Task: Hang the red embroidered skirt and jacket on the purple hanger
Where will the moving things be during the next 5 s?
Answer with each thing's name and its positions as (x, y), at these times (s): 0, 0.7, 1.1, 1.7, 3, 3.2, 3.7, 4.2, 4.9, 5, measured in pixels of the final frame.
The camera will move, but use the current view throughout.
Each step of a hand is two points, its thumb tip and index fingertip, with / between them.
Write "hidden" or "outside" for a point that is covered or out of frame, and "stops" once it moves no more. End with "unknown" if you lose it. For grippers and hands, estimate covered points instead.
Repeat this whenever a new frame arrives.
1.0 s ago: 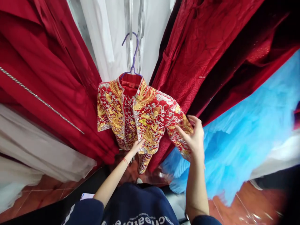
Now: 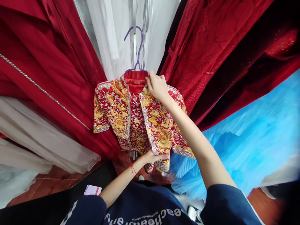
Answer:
left hand: (165, 156)/(165, 147) (140, 142)/(139, 141) (122, 137)/(122, 138) (130, 142)/(130, 142) (135, 146)/(134, 145) (134, 147)/(133, 145) (133, 146)/(132, 145) (133, 147)/(133, 145) stops
right hand: (146, 77)/(145, 75) (148, 82)/(149, 79) (142, 142)/(141, 145) (140, 143)/(140, 143) (138, 147)/(139, 143) (137, 146)/(139, 143) (136, 147)/(137, 142) (137, 147)/(137, 143) stops

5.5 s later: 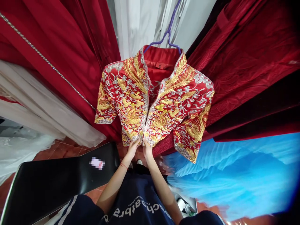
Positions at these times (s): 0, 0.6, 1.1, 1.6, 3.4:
left hand: (140, 139)/(139, 137) (141, 137)/(140, 137) (140, 139)/(140, 139) (142, 140)/(139, 143) unknown
right hand: (143, 138)/(144, 134) (142, 139)/(142, 137) (142, 140)/(142, 139) (144, 141)/(146, 140) (143, 134)/(141, 137)

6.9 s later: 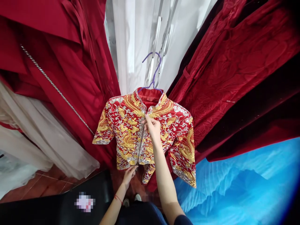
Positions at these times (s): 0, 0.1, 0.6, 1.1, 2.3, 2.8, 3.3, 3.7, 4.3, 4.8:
right hand: (145, 115)/(142, 124) (144, 115)/(142, 124) (146, 116)/(143, 125) (150, 122)/(148, 116) (179, 113)/(179, 111) (171, 122)/(182, 120) (140, 116)/(142, 116) (141, 116)/(145, 117) (179, 126)/(187, 122) (184, 156)/(183, 160)

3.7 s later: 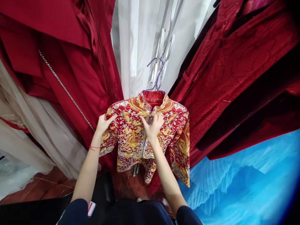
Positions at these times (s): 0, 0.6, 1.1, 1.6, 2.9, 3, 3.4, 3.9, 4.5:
left hand: (117, 116)/(115, 115) (110, 122)/(108, 124) (100, 125)/(99, 125) (107, 137)/(105, 133) (136, 102)/(129, 106) (135, 102)/(129, 107) (136, 103)/(130, 107) stops
right hand: (144, 115)/(148, 116) (180, 125)/(187, 121) (185, 155)/(184, 158) (176, 159)/(179, 164) (176, 104)/(175, 105) (174, 109)/(173, 106) (151, 114)/(151, 116) (151, 112)/(153, 115) (151, 114)/(152, 114)

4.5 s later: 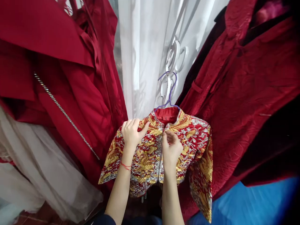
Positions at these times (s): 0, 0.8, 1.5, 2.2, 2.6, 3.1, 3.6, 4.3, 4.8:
red and gold embroidered jacket: (159, 153) (159, 150) (161, 149) (158, 147) (157, 150) (160, 153) (161, 153) (158, 148) (159, 146)
left hand: (147, 123)/(140, 128) (148, 123)/(141, 128) (147, 123)/(140, 126) (163, 133)/(163, 131) (157, 130)/(156, 130) (154, 141)/(150, 131) (149, 140)/(142, 129) (152, 164)/(150, 170) (151, 171)/(152, 172)
right hand: (165, 133)/(165, 133) (166, 137)/(165, 134) (165, 133)/(165, 137) (163, 136)/(161, 142) (154, 161)/(155, 170) (152, 167)/(151, 173) (150, 171)/(151, 177) (153, 167)/(156, 174) (153, 170)/(152, 174)

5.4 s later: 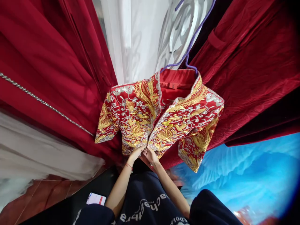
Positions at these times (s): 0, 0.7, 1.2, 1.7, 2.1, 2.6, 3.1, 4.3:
red and gold embroidered jacket: (157, 116) (156, 114) (159, 116) (160, 114) (163, 112) (165, 119) (164, 120) hidden
left hand: (145, 144)/(146, 145) (138, 138)/(138, 138) (136, 142)/(136, 139) (147, 115)/(133, 103) (114, 98)/(111, 83) (107, 83)/(109, 90) (118, 90)/(118, 91) (111, 89)/(110, 85)
right hand: (146, 145)/(146, 148) (151, 149)/(151, 152) (148, 139)/(147, 139) (174, 119)/(190, 108) (206, 107)/(227, 95) (224, 91)/(218, 94) unknown

